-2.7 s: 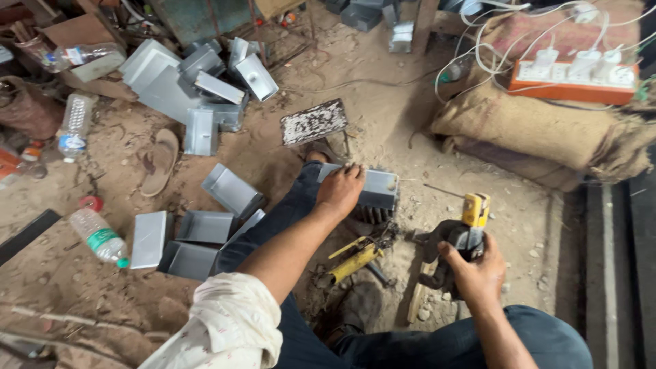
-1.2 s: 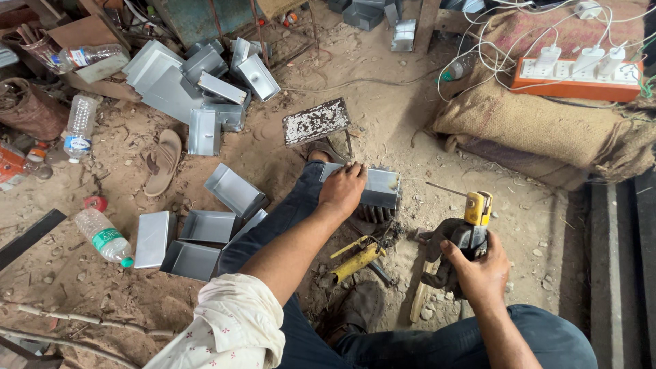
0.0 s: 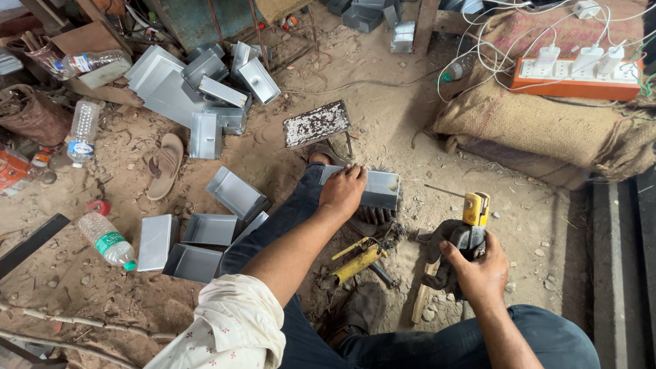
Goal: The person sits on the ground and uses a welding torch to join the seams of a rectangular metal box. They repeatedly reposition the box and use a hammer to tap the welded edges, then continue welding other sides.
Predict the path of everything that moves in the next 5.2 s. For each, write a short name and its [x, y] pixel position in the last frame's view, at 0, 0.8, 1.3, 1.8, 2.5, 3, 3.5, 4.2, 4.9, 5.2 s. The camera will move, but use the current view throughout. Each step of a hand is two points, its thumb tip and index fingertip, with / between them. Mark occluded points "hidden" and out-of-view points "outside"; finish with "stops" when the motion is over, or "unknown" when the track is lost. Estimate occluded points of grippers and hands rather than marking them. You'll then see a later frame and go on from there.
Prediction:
rectangular sheet-metal box: [363, 188] hidden hidden hidden hidden [371, 187] [375, 195] [371, 210] [375, 191] [375, 191]
left hand: [354, 184]/[361, 169] [353, 186]/[362, 171] [352, 189]/[363, 172] [358, 188]/[365, 174] [356, 188]/[364, 172] [365, 167]/[367, 168] [383, 184]/[383, 175] [374, 200]/[382, 191] [378, 184]/[378, 164] [372, 197]/[375, 171]

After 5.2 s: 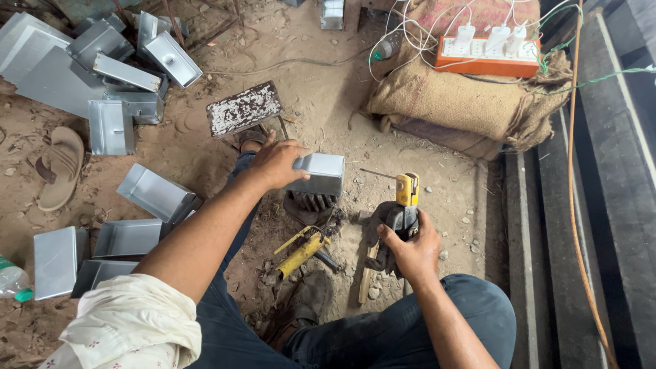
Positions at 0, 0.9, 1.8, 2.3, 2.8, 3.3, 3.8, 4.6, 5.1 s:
yellow welding electrode holder with black wrap: [405, 209] [442, 201] [426, 232] stops
wooden-handled hammer: [367, 269] [367, 269] [367, 269] [367, 269] [372, 243] [379, 243] [375, 202] [358, 208] [365, 211]
left hand: [306, 179]/[308, 153] [303, 180]/[300, 156] [303, 178]/[303, 155] [305, 178]/[306, 152] [310, 190]/[310, 187] [280, 159]/[284, 161] [288, 159]/[288, 162] [286, 167]/[287, 171] [279, 162]/[280, 169]
right hand: [382, 228]/[401, 215] [434, 196]/[434, 198] [435, 219]/[439, 224] [407, 192]/[411, 185] [367, 254]/[384, 248] [373, 254]/[372, 261] [383, 215]/[371, 227] [362, 220]/[358, 234] [364, 217]/[361, 232]

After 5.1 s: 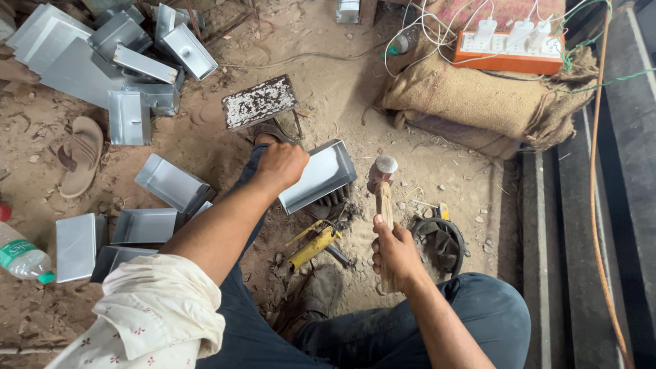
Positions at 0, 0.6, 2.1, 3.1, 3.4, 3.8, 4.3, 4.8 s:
rectangular sheet-metal box: [315, 176] [316, 173] [326, 163] [331, 162] [331, 162] [330, 165] [319, 178] [315, 176]
wooden-handled hammer: [384, 211] [385, 206] [395, 200] [367, 151] [353, 163] [362, 177] [388, 224] [384, 218]
left hand: [292, 159]/[293, 165] [294, 158]/[296, 164] [310, 164]/[303, 171] [315, 167]/[308, 168] [315, 167]/[309, 170] [316, 169]/[310, 172] [293, 165]/[292, 168] [288, 160]/[288, 167]
right hand: [378, 218]/[374, 233] [387, 220]/[376, 233] [393, 210]/[387, 224] [387, 172]/[378, 193] [370, 181]/[363, 199] [379, 197]/[369, 216] [387, 231]/[383, 246] [382, 228]/[375, 244]

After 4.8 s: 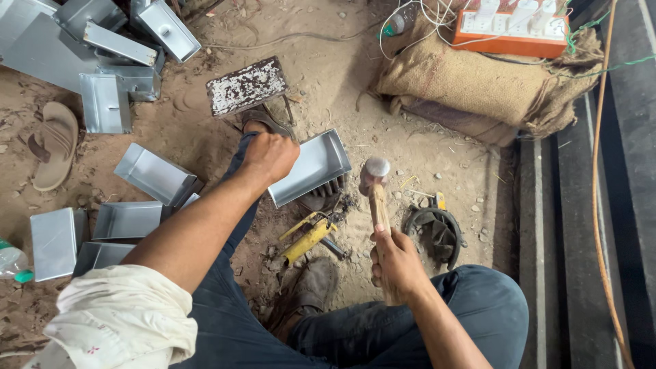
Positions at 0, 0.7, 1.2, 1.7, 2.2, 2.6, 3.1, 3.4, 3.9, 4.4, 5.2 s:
rectangular sheet-metal box: [308, 168] [312, 173] [312, 146] [322, 145] stops
wooden-handled hammer: [380, 217] [387, 203] [394, 207] [353, 170] [305, 145] [320, 142] [306, 145] [299, 136] [259, 95] [287, 120] [335, 153]
left hand: [278, 152]/[278, 159] [285, 162]/[288, 164] [299, 147]/[291, 157] [306, 151]/[297, 158] [305, 150]/[297, 159] [305, 151]/[297, 158] stops
right hand: [378, 225]/[371, 241] [387, 221]/[379, 234] [395, 218]/[388, 233] [387, 202]/[374, 218] [362, 177]/[355, 197] [373, 168]/[366, 190] [354, 180]/[347, 196] [361, 174]/[356, 192] [332, 129]/[335, 154] [346, 140]/[351, 164] [370, 177]/[366, 197]

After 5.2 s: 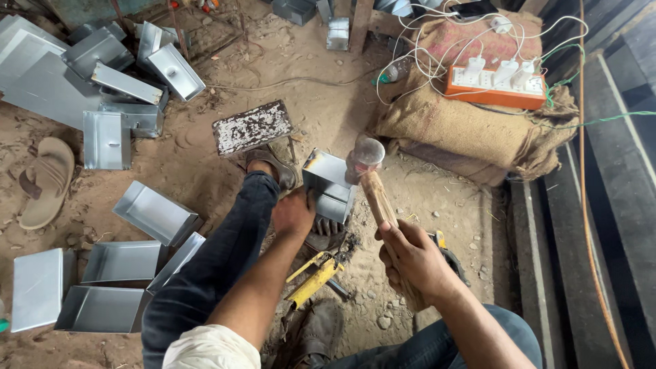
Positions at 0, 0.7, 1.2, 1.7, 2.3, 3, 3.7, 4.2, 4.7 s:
rectangular sheet-metal box: [329, 186] [333, 184] [309, 210] [332, 209] [332, 201] [326, 203] stops
yellow welding electrode holder with black wrap: [447, 257] [447, 257] [447, 257] [447, 257] [447, 257] [455, 260] [506, 255] [476, 253] [483, 262]
wooden-handled hammer: [381, 210] [409, 220] [384, 277] [370, 296] [370, 296] [370, 296] [370, 296] hidden hidden
left hand: [314, 192]/[305, 197] [349, 202]/[340, 205] [310, 211]/[318, 199] [327, 204]/[335, 176] [314, 210]/[324, 185] [351, 276]/[345, 249] [468, 260]/[448, 238] [415, 247]/[406, 228] [424, 261]/[425, 234]
right hand: [384, 223]/[378, 242] [399, 228]/[385, 242] [368, 286]/[374, 295] [391, 265]/[401, 263] [446, 261]/[443, 265] [452, 258]/[458, 263] [446, 255]/[451, 260] [413, 269]/[428, 253] [434, 258]/[440, 238]

